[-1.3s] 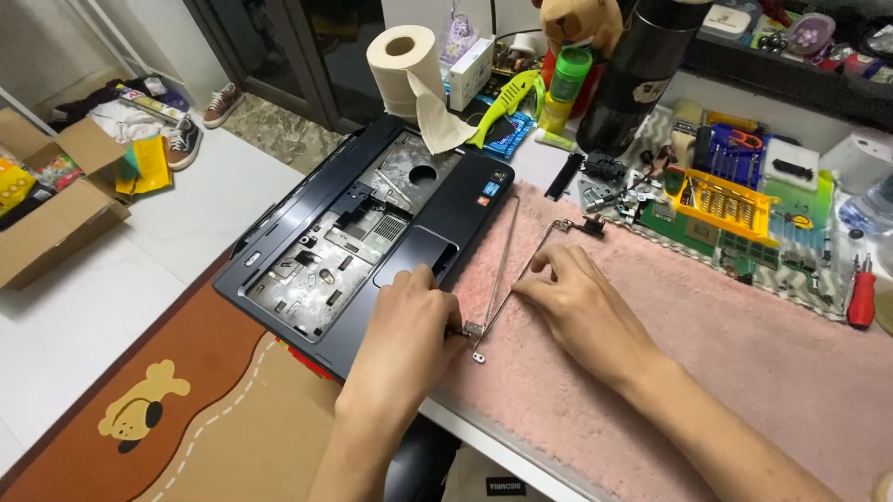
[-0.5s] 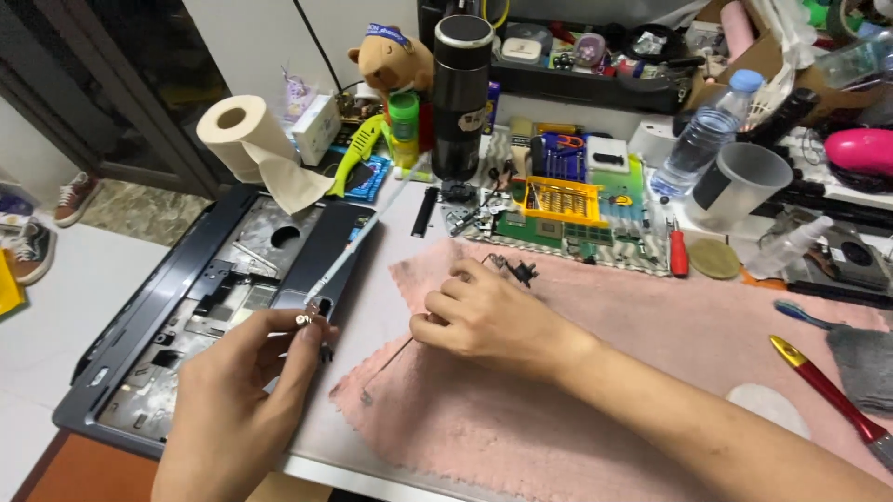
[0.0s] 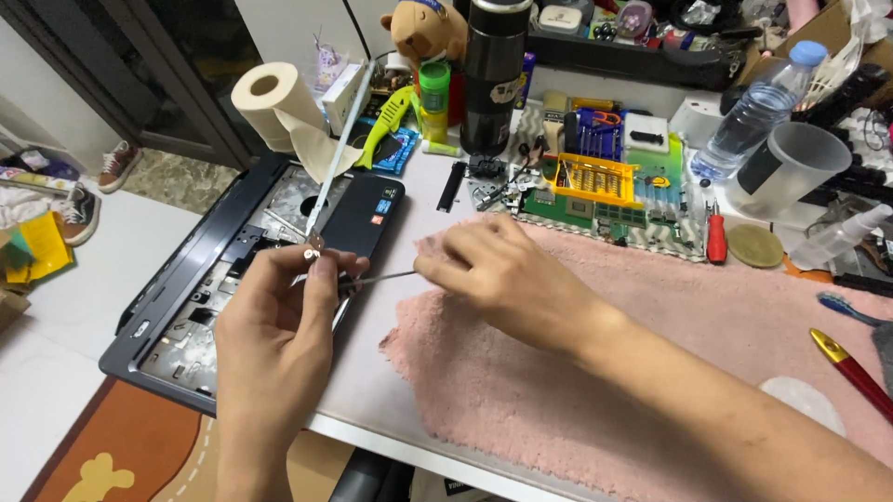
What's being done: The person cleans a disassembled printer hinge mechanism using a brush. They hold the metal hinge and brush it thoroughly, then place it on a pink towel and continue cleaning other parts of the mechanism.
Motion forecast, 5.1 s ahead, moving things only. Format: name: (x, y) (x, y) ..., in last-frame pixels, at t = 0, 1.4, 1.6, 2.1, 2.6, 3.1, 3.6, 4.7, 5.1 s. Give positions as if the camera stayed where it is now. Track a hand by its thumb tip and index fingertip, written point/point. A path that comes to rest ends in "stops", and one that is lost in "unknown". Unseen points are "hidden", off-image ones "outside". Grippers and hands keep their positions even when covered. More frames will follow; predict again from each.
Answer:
metal hinge with long arm: (326, 188) (606, 306) (600, 336) (591, 356) (591, 356) (591, 356) (591, 356) (593, 370) (589, 380)
metal hinge with long arm: (419, 272) (553, 384) (585, 391) (595, 387) (595, 387) (595, 387) (595, 387) (578, 393) (581, 389)
pink towel: (656, 370) (656, 370) (656, 370) (605, 338) (558, 329) (566, 337) (562, 332) (631, 352) (631, 352)
left hand: (327, 260)/(336, 265) (546, 360)/(548, 363) (575, 360)/(573, 364) (380, 341)/(393, 343) (301, 404)/(333, 370) (429, 361)/(429, 352) (471, 371)/(454, 355) (604, 376)/(600, 363) (598, 373)/(588, 368)
right hand: (455, 267)/(423, 263) (638, 315)/(630, 318) (631, 347)/(641, 354) (531, 266)/(507, 249) (414, 216)/(430, 217) (407, 203)/(407, 192) (414, 203)/(411, 192) (661, 461)/(651, 427) (668, 455)/(662, 415)

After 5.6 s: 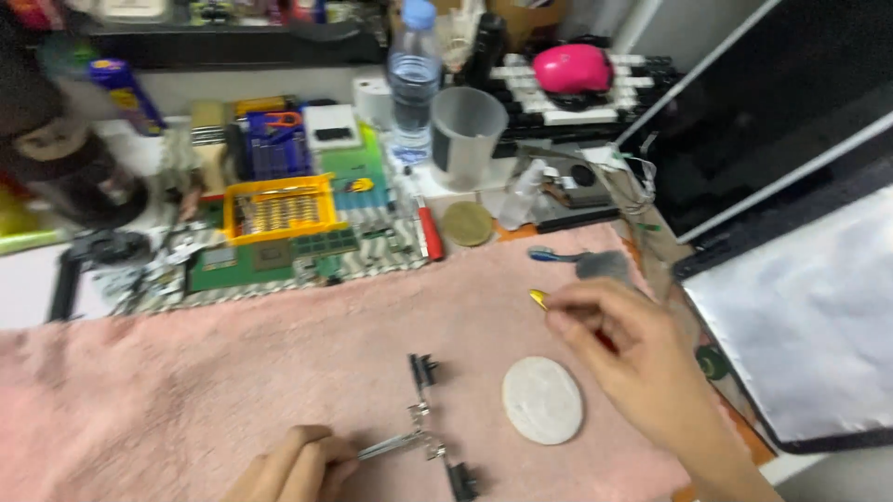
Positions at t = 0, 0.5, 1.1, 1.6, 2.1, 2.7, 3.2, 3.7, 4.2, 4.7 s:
metal hinge with long arm: (370, 448) (328, 484) (352, 488) outside (286, 480) (299, 479) (322, 459) (349, 454) (353, 451) (341, 455)
metal hinge with long arm: (371, 455) (331, 489) (356, 491) outside (296, 480) (314, 473) (337, 455) (357, 454) stops
small clear spray bottle: (522, 195) (522, 195) (522, 195) (522, 195) (522, 195) (522, 195) (522, 195) (522, 195) (524, 191) (465, 385)
left hand: (345, 452)/(349, 453) outside/(353, 489) outside/(356, 482) outside outside/(285, 465) outside/(297, 478) (270, 500)/(292, 469) (327, 474)/(340, 453) (331, 472)/(345, 443) (327, 473)/(321, 466)
right hand: (553, 320)/(544, 306) (439, 386)/(431, 388) (439, 405)/(482, 458) (456, 417)/(482, 453) (460, 393)/outside (434, 486)/outside (451, 462)/outside (526, 340)/(515, 309) (516, 199)/(530, 146) (438, 399)/(415, 371)

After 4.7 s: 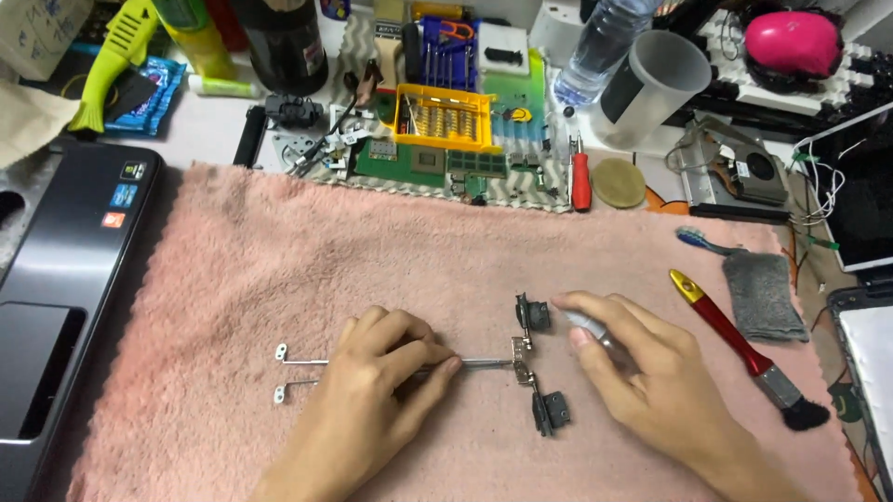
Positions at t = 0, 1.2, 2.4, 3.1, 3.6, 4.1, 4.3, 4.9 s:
metal hinge with long arm: (453, 361) (431, 356) (434, 353) (464, 358) (445, 368) (424, 360) (424, 357) (419, 349)
metal hinge with long arm: (453, 367) (431, 372) (436, 365) (466, 364) (445, 374) (426, 372) stops
small clear spray bottle: (597, 336) (639, 433) (643, 227) stops
brush with red and yellow handle: (745, 349) (745, 349) (745, 349) (855, 350) (551, 298) (546, 282) (547, 303) (555, 331)
left hand: (459, 368)/(451, 361) (415, 380)/(407, 366) (417, 364)/(419, 341) (467, 361)/(450, 359) (475, 373)/(455, 372) (457, 366)/(449, 376) (454, 363)/(450, 370) (450, 354)/(447, 366)
right hand: (574, 339)/(557, 305) (606, 428)/(583, 404) (658, 250)/(686, 182) (785, 409)/(775, 362) (533, 316)/(531, 302) (521, 308)/(529, 313) (515, 329)/(522, 332) (524, 334)/(512, 324)

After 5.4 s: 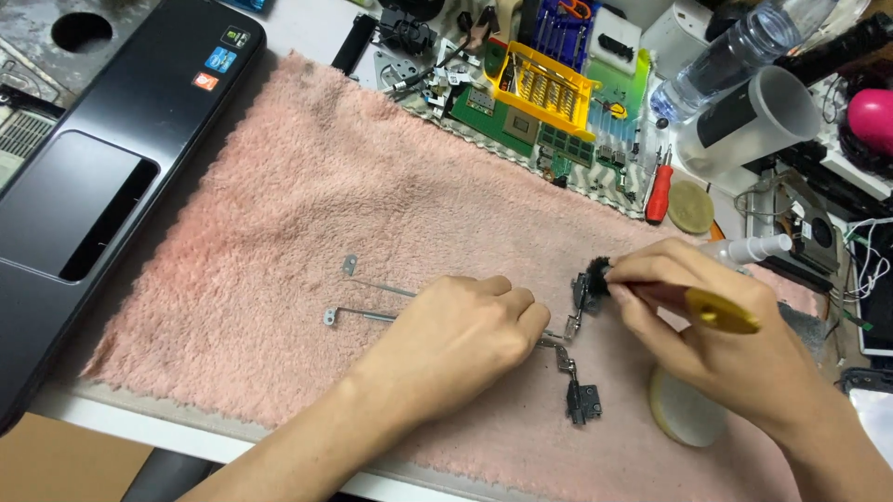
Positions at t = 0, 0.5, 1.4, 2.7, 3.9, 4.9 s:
metal hinge with long arm: (481, 311) (479, 316) (481, 319) (518, 321) (539, 303) (502, 268)
brush with red and yellow handle: (670, 296) (646, 287) (734, 359) (633, 279) (879, 294) (777, 350)
left hand: (517, 327)/(510, 338) (512, 330)/(507, 339) (526, 326)/(504, 338) (549, 333)/(526, 338) (565, 312)/(557, 302) (537, 273)/(514, 270)
right hand: (617, 300)/(607, 285) (603, 313)/(585, 294) (621, 357)/(606, 341) (608, 300)/(606, 294) (738, 280)/(727, 253) (658, 327)/(630, 298)

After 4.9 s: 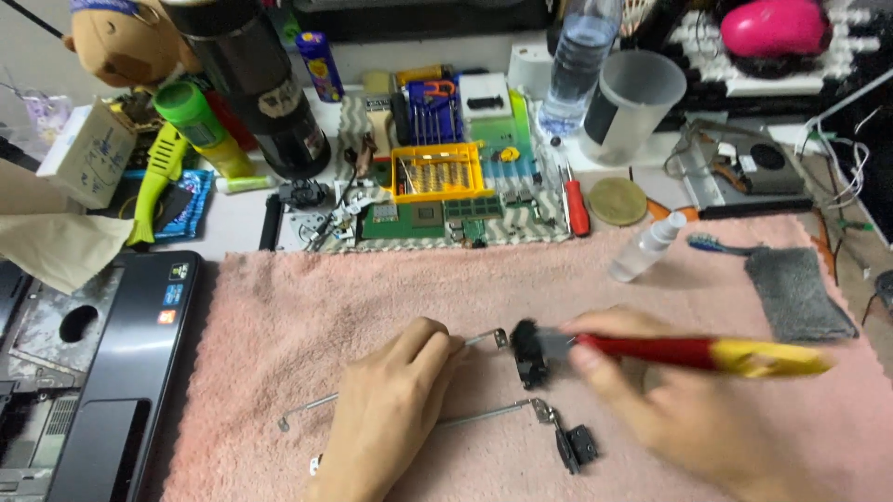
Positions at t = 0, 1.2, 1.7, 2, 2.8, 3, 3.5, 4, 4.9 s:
metal hinge with long arm: (433, 360) (419, 358) (424, 360) (424, 356) (425, 356) (423, 353) (406, 357) (425, 374) (435, 394)
brush with red and yellow handle: (670, 351) (549, 306) (534, 353) (554, 322) (646, 354) (571, 354) (685, 316) (710, 312) (616, 373)
left hand: (465, 350)/(447, 355) (454, 356)/(444, 349) (436, 356)/(440, 350) (455, 356)/(445, 351) (454, 349)/(444, 348) (455, 350)/(443, 341) (452, 339)/(440, 339) (476, 365)/(457, 372) (476, 399)/(472, 398)
right hand: (583, 358)/(558, 335) (510, 336)/(498, 325) (502, 367)/(490, 360) (507, 344)/(495, 348) (562, 359)/(543, 335) (524, 357)/(504, 334) (598, 310)/(590, 281) (631, 308)/(621, 274) (549, 368)/(533, 360)

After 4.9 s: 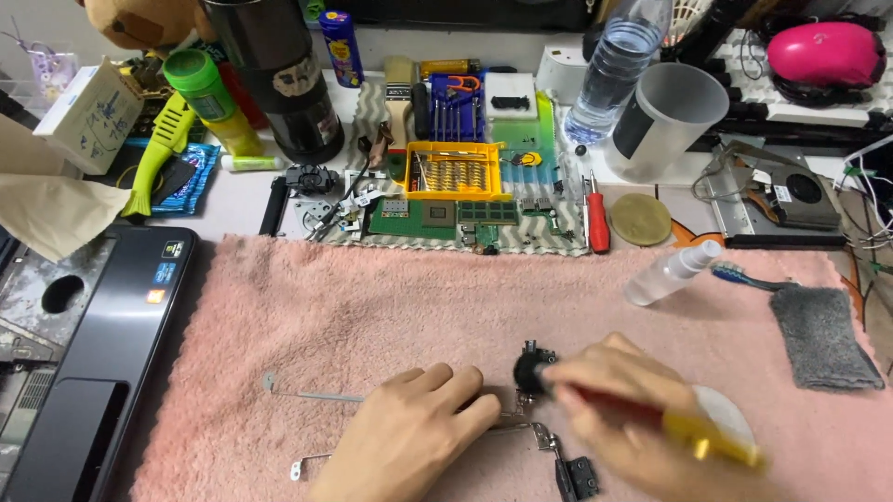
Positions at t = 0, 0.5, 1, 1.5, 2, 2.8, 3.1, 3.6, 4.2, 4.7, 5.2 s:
metal hinge with long arm: (433, 407) (434, 405) (439, 399) (433, 405) (433, 415) (417, 395) (411, 379) (416, 382) (413, 378) (415, 386) (400, 375)
brush with red and yellow handle: (635, 410) (642, 376) (671, 355) (532, 387) (538, 365) (787, 344) (766, 352) (743, 381) (725, 385) (698, 442) (740, 405)
left hand: (475, 416)/(472, 416) (478, 423)/(475, 421) (479, 421)/(481, 417) (484, 422)/(477, 426) (510, 436)/(469, 428) (480, 395)/(460, 394) (466, 374)/(445, 375) (467, 381)/(450, 376) (463, 373)/(440, 381) (471, 373)/(451, 383) (429, 360)/(459, 324)
right hand: (561, 396)/(544, 384) (566, 376)/(547, 363) (590, 348)/(572, 346) (530, 403)/(544, 405) (524, 388)/(545, 392) (698, 331)/(681, 312) (687, 347)/(682, 329) (626, 378)/(630, 345) (621, 387)/(610, 362) (572, 427)/(557, 407) (630, 388)/(624, 363)

